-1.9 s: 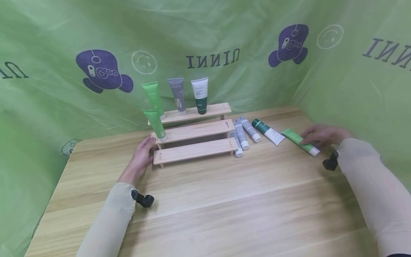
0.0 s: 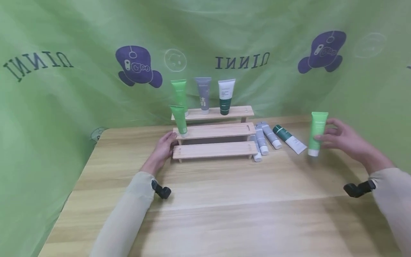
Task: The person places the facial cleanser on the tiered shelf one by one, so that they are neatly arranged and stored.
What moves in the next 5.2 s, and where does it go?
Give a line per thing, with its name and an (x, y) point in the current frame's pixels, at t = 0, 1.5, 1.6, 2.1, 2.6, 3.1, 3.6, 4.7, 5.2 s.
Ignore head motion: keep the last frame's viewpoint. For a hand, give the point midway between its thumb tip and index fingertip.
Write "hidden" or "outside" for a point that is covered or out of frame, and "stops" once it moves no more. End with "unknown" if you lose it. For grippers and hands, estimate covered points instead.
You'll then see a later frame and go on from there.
light green cleanser tube: (317, 133) (225, 105) (221, 106) (211, 111) (208, 117) stops
right hand: (320, 132) (227, 105) (221, 105) (212, 110) (208, 117) (207, 120) (211, 122) (295, 126) (280, 138)

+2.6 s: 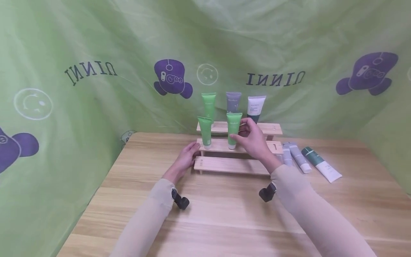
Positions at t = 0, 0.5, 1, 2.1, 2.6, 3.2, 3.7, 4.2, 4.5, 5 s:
gray cleanser tube: (299, 158) (299, 158) (299, 158) (299, 158) (299, 158) (299, 158) (300, 158) (302, 160) (308, 157) (317, 149)
right hand: (235, 130) (233, 133) (237, 135) (330, 148) (312, 160) (305, 160) (302, 157) (305, 161) (311, 156) (318, 150)

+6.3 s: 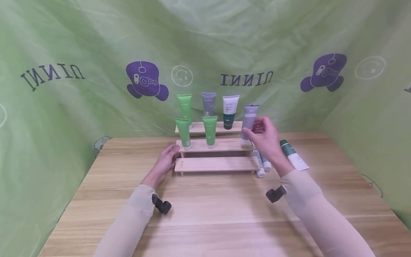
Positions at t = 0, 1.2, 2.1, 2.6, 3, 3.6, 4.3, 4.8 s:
gray cleanser tube: (248, 123) (234, 128) stops
right hand: (249, 125) (235, 131) (254, 138) (272, 146) (289, 146) (297, 153) (293, 155) (293, 157)

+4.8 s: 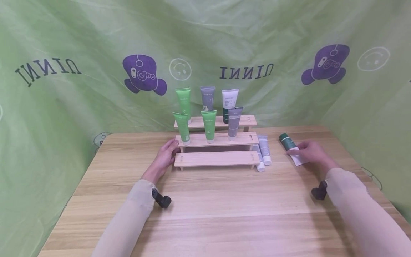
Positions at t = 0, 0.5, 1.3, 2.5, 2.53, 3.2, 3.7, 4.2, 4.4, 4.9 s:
white and dark green cleanser tube: (293, 149) (294, 147) (293, 133) (239, 137) (237, 137) (195, 146) (186, 150) stops
right hand: (294, 152) (295, 148) (298, 134) (242, 130) (239, 131) (194, 142) (183, 145) (182, 148) (183, 151) (195, 157)

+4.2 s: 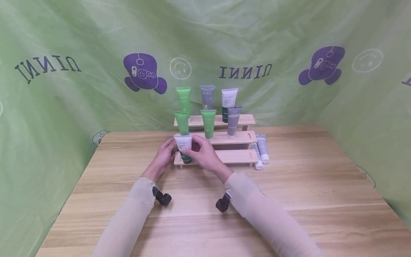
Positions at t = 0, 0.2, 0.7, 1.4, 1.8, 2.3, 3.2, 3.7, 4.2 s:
gray cleanser tube: (262, 148) (262, 148) (262, 148) (262, 148) (262, 148) (262, 148) (263, 148) (264, 148) (271, 142)
right hand: (182, 147) (183, 149) (195, 155) (244, 154) (268, 147) (268, 141) (264, 146) (265, 147) (273, 141)

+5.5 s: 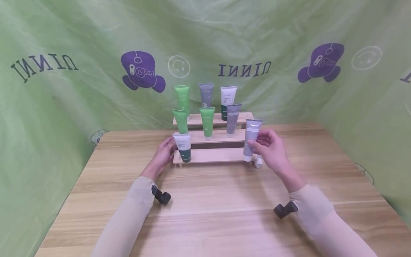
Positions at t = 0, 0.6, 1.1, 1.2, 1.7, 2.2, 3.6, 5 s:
gray cleanser tube: (250, 140) (221, 141) (211, 143) stops
right hand: (253, 139) (223, 139) (212, 142) (211, 143) (212, 146) (210, 146) (269, 144) (257, 150)

